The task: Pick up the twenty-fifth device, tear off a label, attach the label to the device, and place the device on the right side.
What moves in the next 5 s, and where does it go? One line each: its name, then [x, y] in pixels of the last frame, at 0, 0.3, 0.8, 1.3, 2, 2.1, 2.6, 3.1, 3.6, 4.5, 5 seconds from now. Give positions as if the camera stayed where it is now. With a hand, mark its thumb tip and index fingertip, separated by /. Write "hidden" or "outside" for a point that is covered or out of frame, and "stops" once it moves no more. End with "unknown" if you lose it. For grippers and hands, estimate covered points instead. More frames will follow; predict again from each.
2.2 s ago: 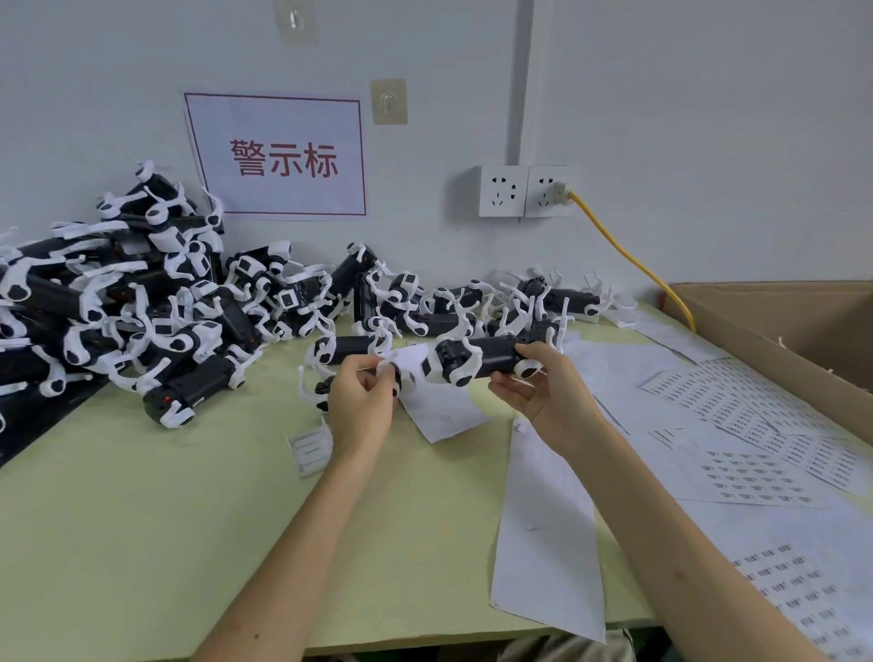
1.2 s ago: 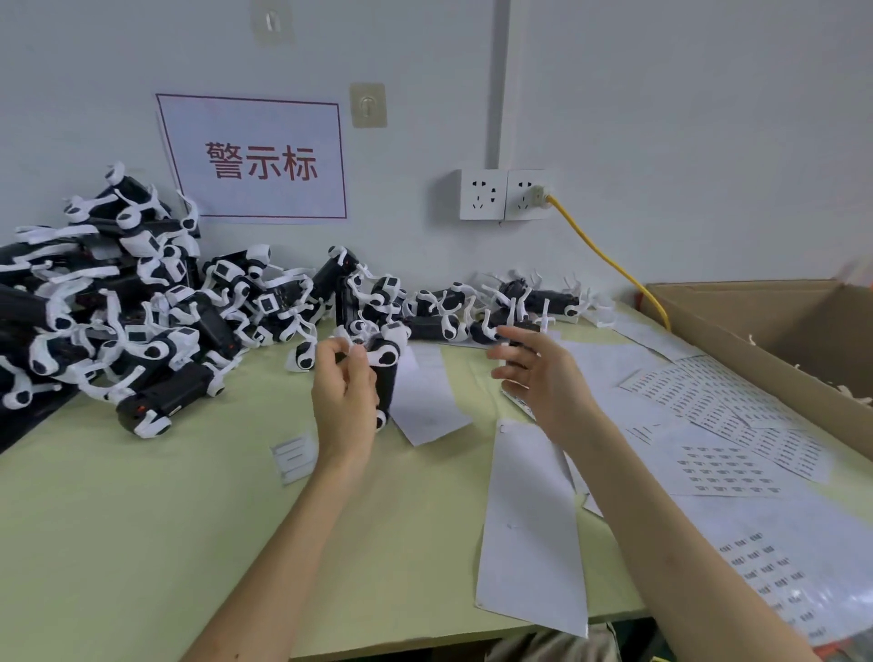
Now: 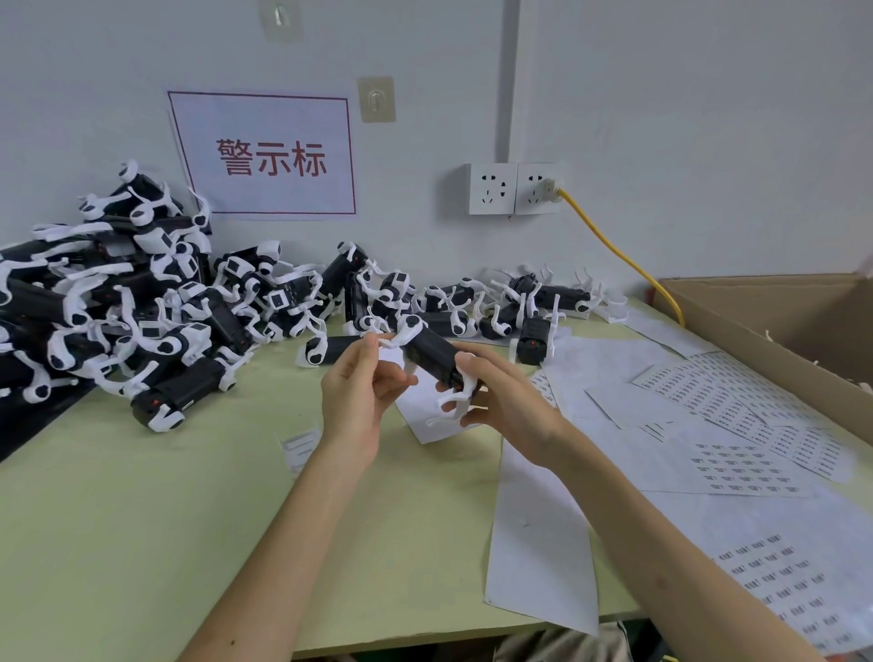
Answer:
black and white robot dog device: [434, 355] [463, 336] [437, 360] [466, 378] [471, 382] [465, 377] [427, 351] [403, 345] [381, 341] [414, 346] [419, 348]
white label sheet: [435, 408] [435, 408] [435, 408] [435, 408] [435, 408] [435, 408] [435, 408] [441, 412] [440, 399] [455, 395] [449, 408]
left hand: [374, 336]/[393, 350] [392, 347]/[421, 385] [430, 353]/[453, 359] [469, 376]/[470, 399] [468, 379]/[475, 394] [461, 372]/[473, 381] [423, 345]/[441, 356] [397, 336]/[408, 357] [384, 341]/[396, 370] [439, 379]/[404, 353] [436, 381]/[396, 351]
right hand: [456, 357]/[439, 354] [465, 349]/[467, 330] [459, 358]/[446, 338] [454, 354]/[468, 370] [480, 356]/[473, 378] [479, 356]/[466, 372] [463, 361]/[446, 342] [460, 437]/[434, 404] [456, 405]/[450, 400] [464, 373]/[455, 358] [440, 388]/[450, 374]

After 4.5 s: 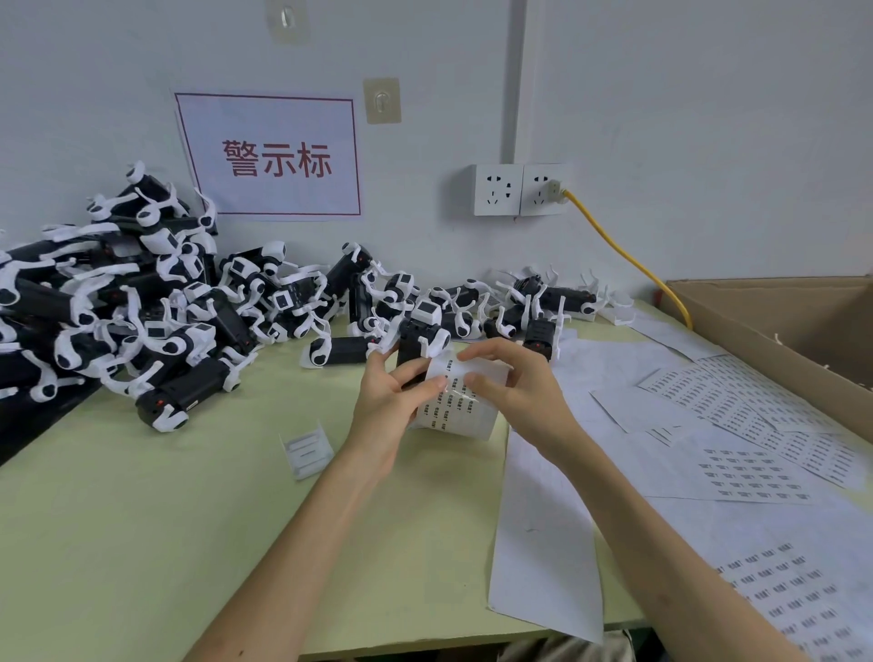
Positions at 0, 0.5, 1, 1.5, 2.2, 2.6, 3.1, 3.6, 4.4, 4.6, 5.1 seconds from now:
black and white robot dog device: [417, 348] [423, 350] [431, 351] [436, 354] [435, 353] [437, 355] [438, 354] [435, 354] [435, 354] [429, 353] [428, 355]
white label sheet: [458, 399] [453, 411] [455, 413] [463, 423] [460, 425] [461, 430] [457, 437] [451, 438] stops
left hand: [443, 382]/[408, 355] [439, 383]/[400, 353] [445, 380]/[412, 350] [447, 389]/[420, 352] [454, 394]/[424, 348] [452, 401]/[429, 350] [453, 396]/[427, 347] [449, 383]/[422, 346] [454, 385]/[425, 345] [450, 381]/[418, 343] [435, 375]/[411, 343]
right hand: [468, 376]/[459, 361] [444, 391]/[454, 376] [450, 384]/[458, 386] [465, 379]/[466, 392] [462, 389]/[463, 392] [467, 385]/[466, 392] [469, 387]/[467, 395] [458, 392]/[461, 396] [466, 383]/[464, 392] [461, 382]/[459, 389] [495, 361]/[483, 362]

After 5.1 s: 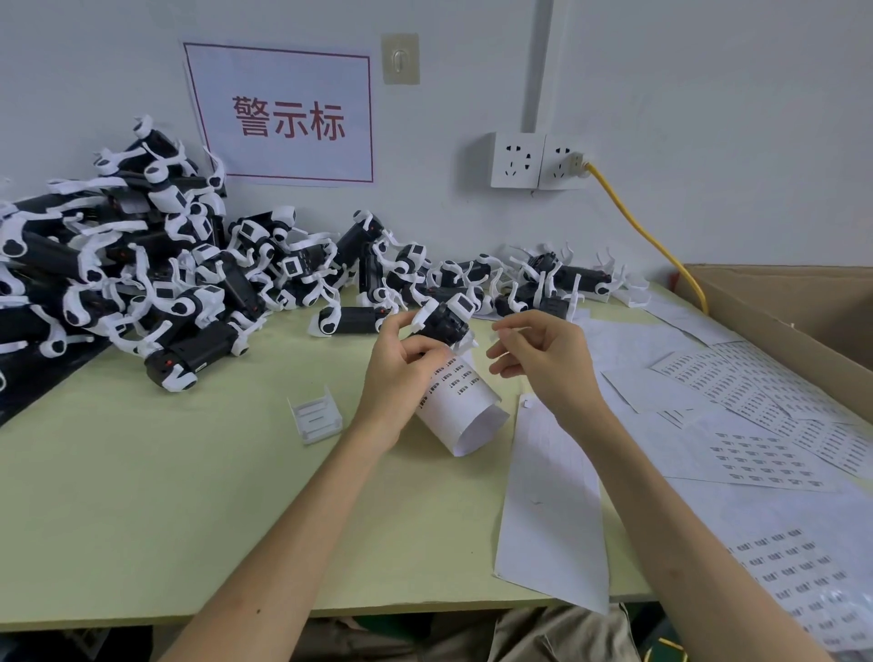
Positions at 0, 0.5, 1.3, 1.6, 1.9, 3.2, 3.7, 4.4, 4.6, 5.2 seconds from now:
black and white robot dog device: [442, 325] [387, 343] [392, 332] [395, 336] [395, 336] [395, 336] [393, 338] [411, 347] [436, 339] [477, 313]
white label sheet: [460, 405] [445, 398] [427, 393] [420, 429] [425, 433] [444, 468] [445, 468] [448, 466] [458, 462] [464, 468]
left hand: [447, 347]/[424, 313] [399, 350]/[412, 337] [391, 340]/[393, 344] [401, 334]/[407, 338] [415, 332]/[416, 349] [457, 358]/[469, 349] [420, 362]/[411, 310] [437, 367]/[444, 359] [416, 329]/[428, 338] [417, 330]/[424, 326]
right hand: [509, 335]/[496, 336] [517, 349]/[491, 327] [527, 351]/[507, 345] [494, 377]/[493, 373] [495, 380]/[491, 381] [477, 352]/[477, 358] [498, 335]/[495, 336] [500, 345]/[489, 330] [494, 346]/[497, 314] [500, 307]/[533, 282]

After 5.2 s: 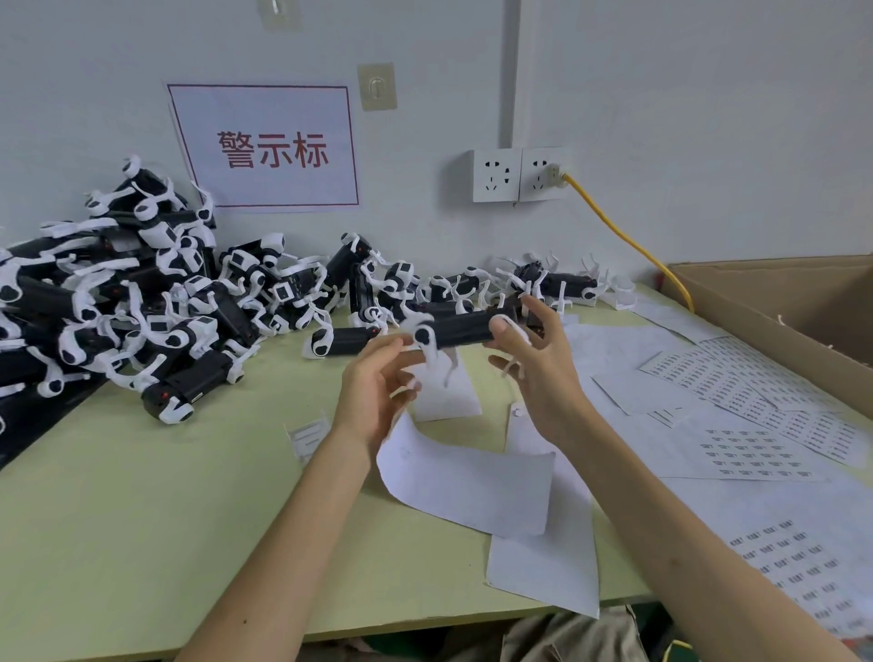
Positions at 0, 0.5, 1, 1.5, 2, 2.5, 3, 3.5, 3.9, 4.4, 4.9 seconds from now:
black and white robot dog device: [461, 329] [468, 361] [441, 359] [448, 361] [449, 364] [447, 365] [448, 366] [448, 366] [448, 368] [453, 372] [455, 377]
white label sheet: [460, 480] [480, 486] [486, 491] [486, 495] [487, 495] [488, 497] stops
left hand: [406, 347]/[413, 344] [450, 350]/[475, 375] [431, 343]/[469, 359] [447, 351]/[466, 348] [449, 353]/[463, 349] [449, 354]/[461, 350] [451, 355]/[461, 350] [455, 355]/[462, 345] [453, 357]/[464, 348] [448, 347]/[483, 351] [445, 353]/[478, 385]
right hand: [484, 321]/[516, 294] [492, 329]/[494, 301] [492, 335]/[496, 342] [470, 348]/[472, 359] [470, 345]/[471, 356] [470, 346]/[471, 356] [471, 348]/[471, 358] [470, 348]/[472, 356] [471, 350]/[475, 361] [465, 344]/[474, 357] [470, 354]/[488, 358]

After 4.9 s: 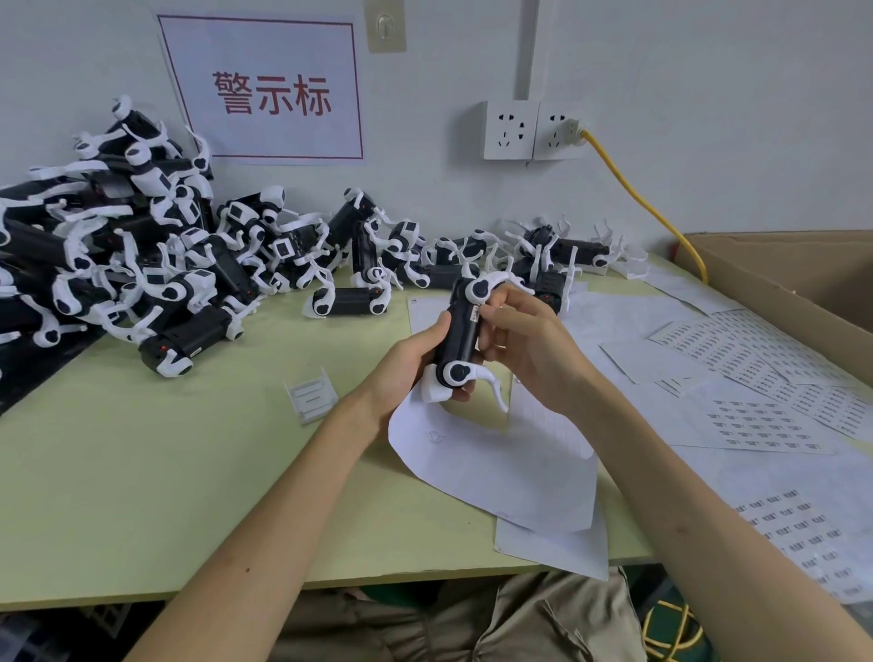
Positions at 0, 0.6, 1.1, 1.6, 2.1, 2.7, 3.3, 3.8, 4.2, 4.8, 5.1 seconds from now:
black and white robot dog device: [461, 336] [460, 337] [458, 334] [453, 330] [466, 321] [459, 289] [445, 293] [444, 297] [447, 301] [801, 201] hidden
white label sheet: [488, 464] [488, 465] [489, 466] [494, 469] [497, 478] [484, 480] [482, 483] [488, 486] stops
left hand: [450, 312]/[483, 347] [453, 312]/[484, 349] [451, 310]/[481, 345] [447, 299]/[488, 329] [416, 297]/[454, 341] [418, 316]/[436, 317] [448, 303]/[463, 308] [442, 297]/[462, 319] [442, 306]/[460, 329] [453, 343]/[474, 353] [438, 338]/[461, 346]
right hand: [477, 314]/[496, 318] [470, 323]/[492, 322] [479, 312]/[488, 316] [531, 325]/[512, 279] [501, 318]/[491, 296] [483, 313]/[492, 284] [464, 329]/[477, 304] [462, 320]/[473, 307] [458, 332]/[471, 305] [750, 260]/[703, 259] [573, 289]/[568, 272]

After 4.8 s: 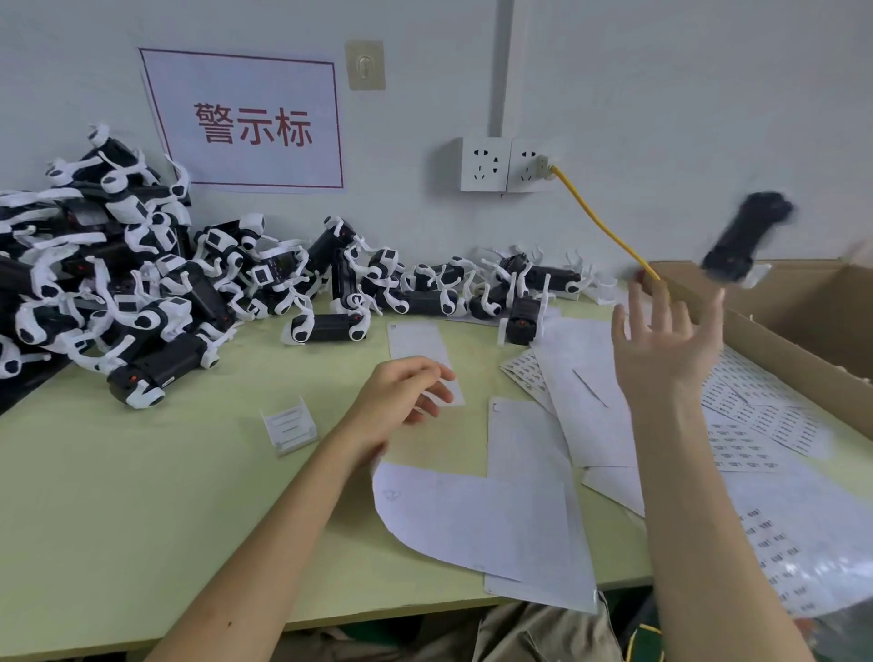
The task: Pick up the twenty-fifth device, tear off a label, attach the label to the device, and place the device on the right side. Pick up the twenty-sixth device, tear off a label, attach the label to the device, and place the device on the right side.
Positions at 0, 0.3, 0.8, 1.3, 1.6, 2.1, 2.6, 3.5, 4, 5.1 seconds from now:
white label sheet: [471, 519] [466, 517] [453, 471] [409, 335] [463, 372] [459, 382] stops
small white plastic cover: [289, 429] [289, 429] [289, 429] [290, 426] [290, 424] [290, 421] [355, 330] hidden hidden hidden
bunch of black and white robot dog devices: [128, 192] [128, 192] [128, 192] [128, 192] [128, 192] [128, 192] [128, 192] [94, 212] [147, 235] [231, 291]
left hand: [431, 370]/[452, 380] [417, 365]/[439, 373] [337, 345]/[347, 340] [259, 358]/[262, 351] [272, 313]/[292, 314] [317, 430]/[317, 394] [370, 309]/[374, 303] [77, 200]/[60, 237] [119, 248]/[120, 239] [297, 322]/[285, 302]
right hand: [705, 290]/[664, 289] [546, 316]/[541, 300] [424, 400]/[408, 377] [448, 362]/[458, 376] [470, 352]/[491, 325] [475, 351]/[470, 329] [354, 347]/[350, 309] [127, 255]/[147, 193] [216, 276]/[209, 216] [332, 387]/[337, 356]

